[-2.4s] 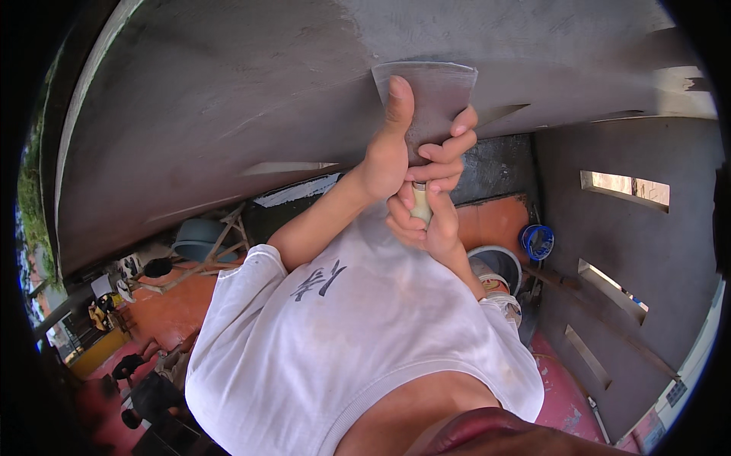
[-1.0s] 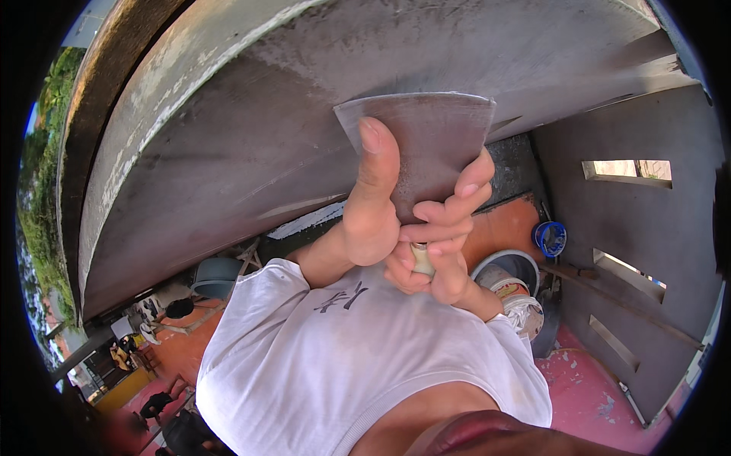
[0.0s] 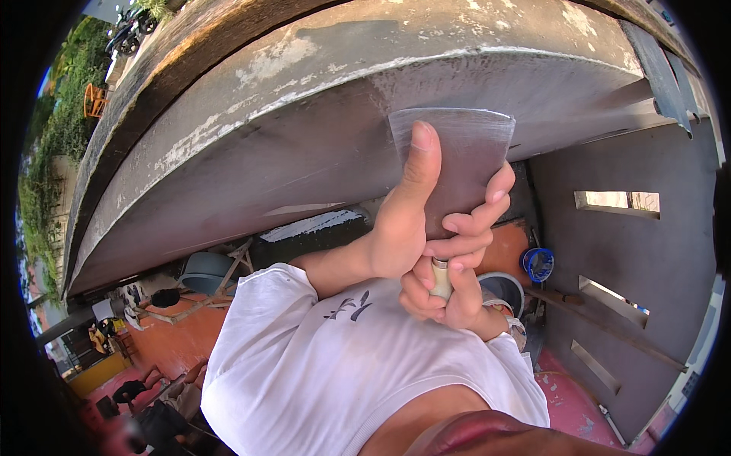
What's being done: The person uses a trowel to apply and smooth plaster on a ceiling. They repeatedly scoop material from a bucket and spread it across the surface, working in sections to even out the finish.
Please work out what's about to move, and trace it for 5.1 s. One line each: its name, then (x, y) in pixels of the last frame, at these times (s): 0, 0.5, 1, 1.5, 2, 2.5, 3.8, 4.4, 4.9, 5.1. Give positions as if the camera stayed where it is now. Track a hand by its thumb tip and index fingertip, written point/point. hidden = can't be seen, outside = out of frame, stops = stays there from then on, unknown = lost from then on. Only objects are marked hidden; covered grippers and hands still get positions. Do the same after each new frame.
metal putty knife with cream handle: (448, 199) (442, 193) (440, 186) (443, 191) (435, 191) (444, 188) (428, 200) (430, 185) (429, 190) (426, 195)
left hand: (387, 109)/(486, 205) (385, 96)/(484, 198) (371, 73)/(489, 205) (365, 80)/(486, 210) (396, 143)/(458, 195) (397, 126)/(474, 191) (396, 141)/(452, 196) (389, 123)/(459, 189) (369, 125)/(456, 190) (373, 138)/(452, 194)
right hand: (463, 257)/(419, 281) (464, 240)/(415, 265) (459, 248)/(408, 270) (463, 248)/(414, 274) (450, 223)/(426, 248) (458, 226)/(426, 250) (437, 230)/(414, 254) (444, 231)/(414, 256) (446, 230)/(419, 257) (446, 232)/(421, 258)

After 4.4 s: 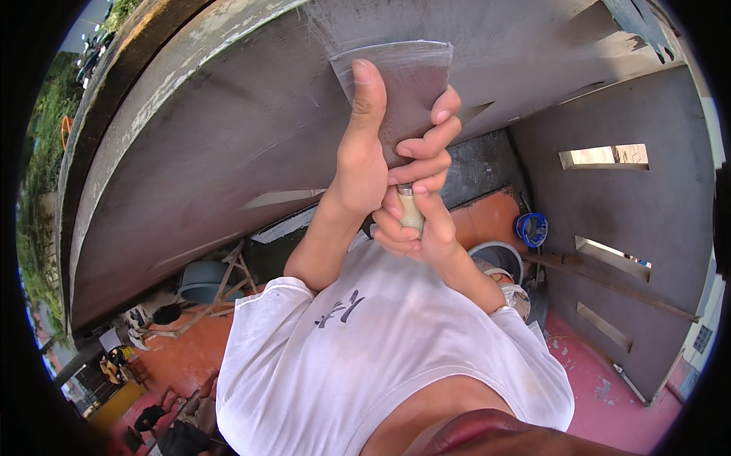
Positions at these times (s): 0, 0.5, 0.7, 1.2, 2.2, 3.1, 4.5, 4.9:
metal putty knife with cream handle: (402, 131) (402, 137) (401, 145) (405, 148) (415, 126) (410, 131) (396, 144) (394, 131)
left hand: (348, 66)/(433, 129) (330, 74)/(430, 131) (337, 89)/(427, 138) (350, 88)/(432, 144) (339, 43)/(449, 124) (319, 63)/(437, 133) (304, 56)/(437, 135) (268, 51)/(437, 125)
right hand: (425, 182)/(398, 214) (427, 180)/(404, 215) (428, 183)/(406, 217) (428, 187)/(405, 218) (445, 181)/(411, 218) (428, 189)/(401, 219) (433, 192)/(399, 232) (432, 191)/(399, 235)

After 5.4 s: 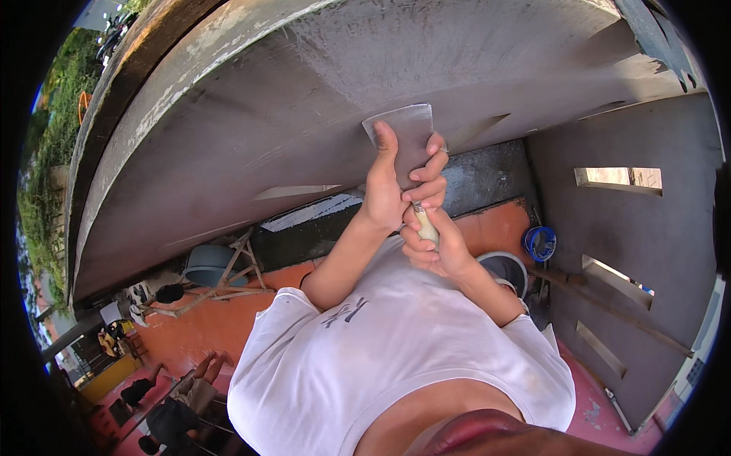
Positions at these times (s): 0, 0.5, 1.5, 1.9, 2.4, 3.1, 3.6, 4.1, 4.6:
metal putty knife with cream handle: (411, 169) (399, 142) (463, 228) (497, 258) (429, 176) (403, 162) (394, 160) (402, 161) (403, 154)
left hand: (370, 116)/(428, 153) (376, 88)/(425, 140) (466, 193)/(476, 219) (507, 221)/(514, 249) (401, 137)/(464, 162) (389, 121)/(429, 160) (383, 114)/(426, 164) (382, 115)/(428, 164) (378, 107)/(430, 157)
right hand: (434, 199)/(417, 231) (428, 196)/(405, 232) (476, 243)/(461, 261) (508, 272)/(486, 270) (442, 213)/(442, 169) (421, 187)/(392, 197) (416, 187)/(390, 205) (420, 189)/(396, 204) (425, 187)/(398, 199)

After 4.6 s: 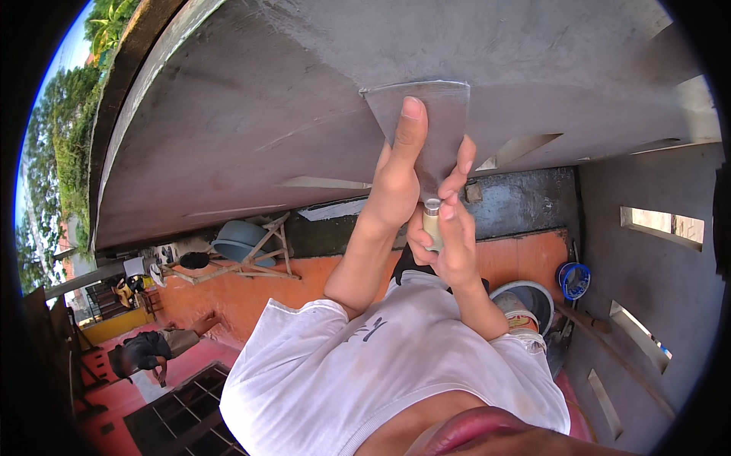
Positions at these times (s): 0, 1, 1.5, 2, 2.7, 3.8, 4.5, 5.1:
metal putty knife with cream handle: (429, 163) (417, 165) (410, 164) (405, 158) (405, 142) (408, 132) (440, 150) (429, 159)
left hand: (399, 103)/(459, 170) (388, 87)/(448, 155) (383, 78)/(444, 162) (379, 78)/(439, 157) (362, 42)/(445, 151) outside/(467, 132) (378, 7)/(489, 147) (360, 29)/(474, 156)
right hand: (451, 204)/(420, 213) (442, 197)/(412, 217) (436, 204)/(402, 220) (430, 198)/(398, 203) (436, 198)/(398, 211) (445, 194)/(398, 214) (481, 208)/(431, 235) (467, 209)/(427, 234)

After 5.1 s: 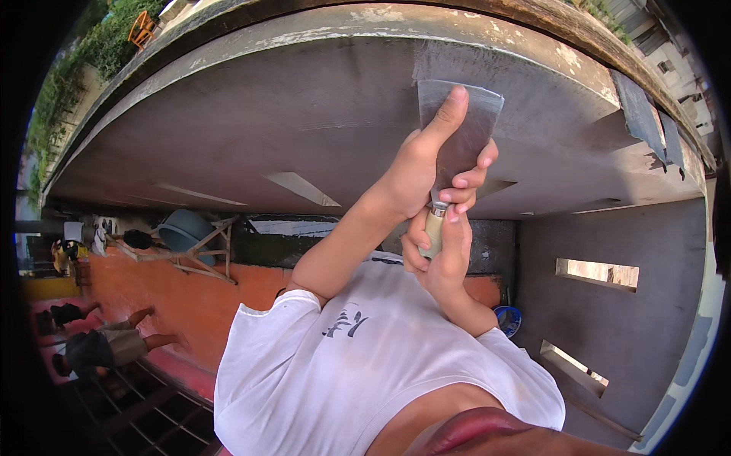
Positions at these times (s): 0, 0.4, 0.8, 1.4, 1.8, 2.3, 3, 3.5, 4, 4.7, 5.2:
metal putty knife with cream handle: (450, 165) (443, 152) (455, 157) (434, 179) (437, 169) (437, 147) (428, 164) (424, 176) (426, 182) (431, 166) (431, 166)
left hand: (451, 82)/(479, 168) (437, 74)/(465, 160) (457, 94)/(479, 171) (432, 111)/(458, 187) (432, 96)/(462, 175) (421, 83)/(457, 168) (421, 99)/(450, 178) (413, 112)/(443, 186) (418, 117)/(444, 189) (421, 95)/(452, 178) (421, 90)/(456, 173)
right hand: (461, 205)/(426, 222) (455, 197)/(421, 211) (458, 205)/(421, 222) (442, 218)/(409, 234) (439, 207)/(407, 211) (438, 202)/(405, 202) (428, 211)/(399, 206) (423, 219)/(398, 208) (423, 220)/(396, 220) (432, 211)/(401, 208) (433, 210)/(401, 210)

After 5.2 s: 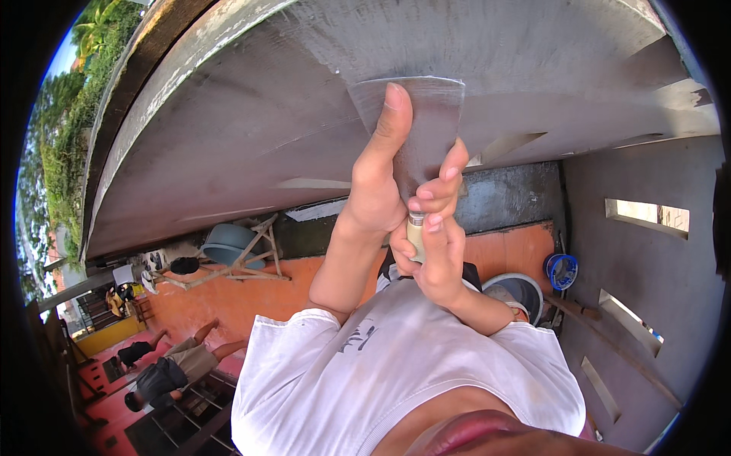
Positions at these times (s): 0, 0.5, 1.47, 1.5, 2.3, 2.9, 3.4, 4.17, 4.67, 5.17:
metal putty knife with cream handle: (416, 166) (411, 148) (409, 127) (413, 133) (418, 145) (459, 231) (470, 190) hidden hidden hidden
left hand: (362, 76)/(446, 176) (339, 44)/(445, 170) (316, 1)/(456, 147) (323, 0)/(458, 147) (353, 18)/(468, 169) (454, 198)/(473, 209) (433, 243)/(450, 238) (318, 320)/(322, 313) (368, 318)/(366, 308) (361, 318)/(353, 317)
right hand: (436, 214)/(399, 219) (434, 216)/(394, 215) (443, 208)/(400, 236) (447, 208)/(404, 240) (462, 221)/(413, 245) (471, 231)/(460, 238) (488, 231)/(437, 206) (477, 357)/(477, 360) (467, 330)/(465, 331) (472, 344)/(470, 348)

